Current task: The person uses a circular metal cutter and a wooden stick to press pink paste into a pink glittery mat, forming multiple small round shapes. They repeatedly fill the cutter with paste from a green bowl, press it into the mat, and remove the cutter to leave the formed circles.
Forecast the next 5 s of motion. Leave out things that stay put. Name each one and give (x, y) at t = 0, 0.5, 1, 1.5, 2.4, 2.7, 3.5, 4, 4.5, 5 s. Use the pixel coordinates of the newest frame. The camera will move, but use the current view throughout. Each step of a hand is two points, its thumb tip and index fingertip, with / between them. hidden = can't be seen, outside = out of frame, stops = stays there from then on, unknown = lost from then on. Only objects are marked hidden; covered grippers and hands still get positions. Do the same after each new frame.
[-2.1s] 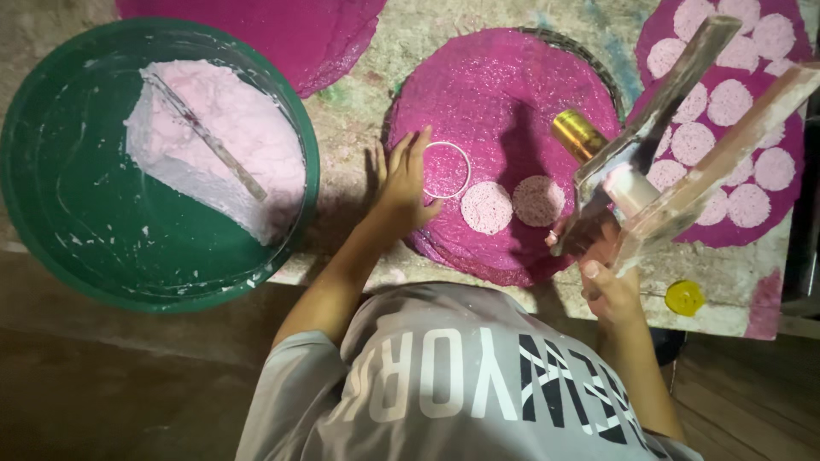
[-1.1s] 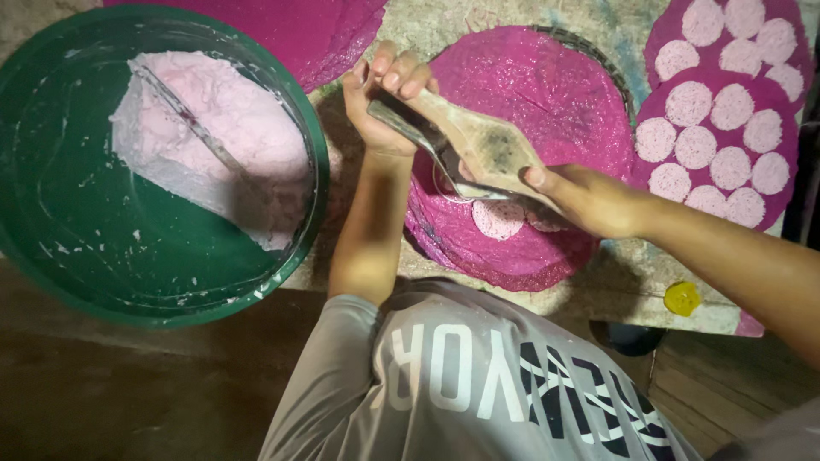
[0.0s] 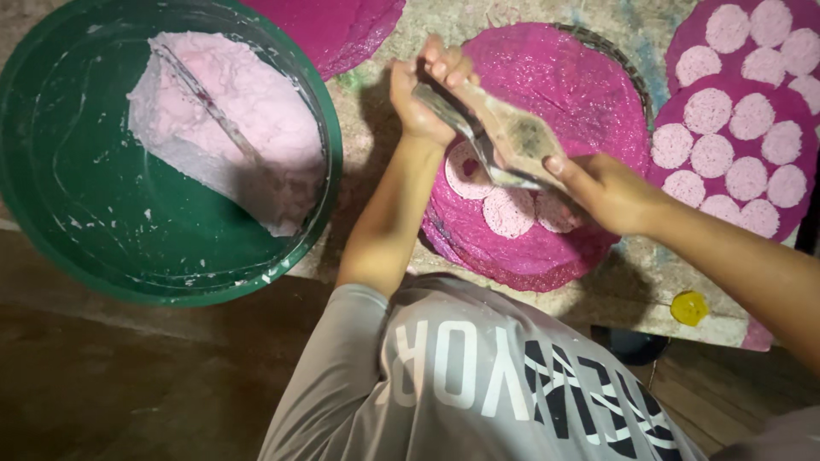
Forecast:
metal lever press with brass nozzle: (510, 141) (492, 128) (631, 144) (666, 154) (482, 98) (507, 89) (590, 59) (694, 144) (631, 152) (436, 415)
thin white ring mold: (469, 170) (469, 170) (470, 173) (472, 112) (474, 120) (474, 120) (474, 120) (470, 110) (436, 74) (436, 74)
left hand: (413, 52)/(427, 61) (386, 39)/(413, 43) (464, 211)/(465, 131) (473, 137)/(458, 65) (343, 18)/(386, 40) (379, 14)/(413, 39) (451, 16)/(487, 6) (443, 159)/(472, 138) (493, 200)/(527, 132) (426, 406)/(452, 373)
right hand: (550, 159)/(552, 198) (532, 152)/(524, 155) (664, 212)/(603, 202) (708, 226)/(639, 185) (528, 104)/(540, 153) (548, 94)/(562, 130) (651, 71)/(640, 117) (724, 202)/(655, 183) (637, 239)/(620, 222) (493, 436)/(490, 358)

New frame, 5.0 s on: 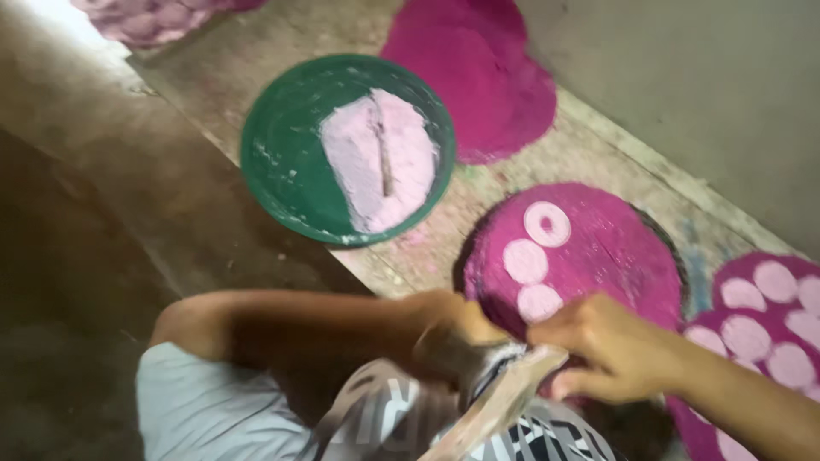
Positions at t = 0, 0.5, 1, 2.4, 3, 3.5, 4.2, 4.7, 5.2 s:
metal lever press with brass nozzle: (493, 378) (262, 186) (223, 119) (173, 97) (258, 139) (254, 132) (242, 108) (246, 97) (262, 92)
wooden spatula stick: (383, 151) (383, 151) (350, 107) (356, 133) (304, 138) (298, 133) (265, 83) (300, 117) (334, 127)
left hand: (484, 372)/(515, 359) (251, 208)/(280, 199) (241, 129)/(225, 100) (197, 93)/(156, 55) (280, 152)/(273, 115) (277, 144)/(262, 92) (259, 102)/(237, 71) (265, 102)/(243, 67) (282, 124)/(303, 112)
right hand: (550, 387)/(557, 351) (436, 177)/(434, 163) (336, 114)/(350, 104) (351, 123)/(345, 130) (314, 128)/(306, 121) (315, 133)/(311, 127) (292, 118)/(264, 85) (314, 138)/(309, 118) (313, 83)/(338, 25)

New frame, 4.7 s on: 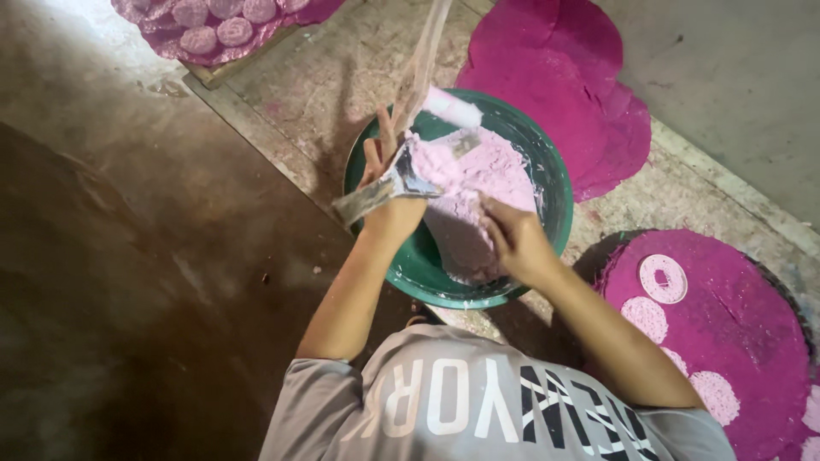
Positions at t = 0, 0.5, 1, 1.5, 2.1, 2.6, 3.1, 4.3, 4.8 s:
metal lever press with brass nozzle: (413, 169) (450, 176) (642, 354) (736, 350) (733, 309) (730, 299) (745, 297) outside outside
thin white ring mold: (662, 278) (662, 278) (662, 278) (662, 278) (662, 278) (662, 278) (635, 294) (639, 286) (691, 278)
wooden spatula stick: (464, 190) (527, 221) stops
left hand: (433, 175)/(415, 136) (458, 205)/(474, 188) (617, 374)/(628, 344) (722, 389)/(765, 333) (688, 211)/(709, 217) (698, 190)/(726, 203) (621, 277)/(636, 248) (641, 313)/(647, 252) (685, 297)/(697, 231)
right hand: (487, 219)/(480, 195) (537, 184)/(579, 119) (713, 430)/(741, 397) (802, 424)/(698, 388) (776, 355)/(724, 389) (768, 341)/(720, 370) (781, 349)/(716, 344) outside outside

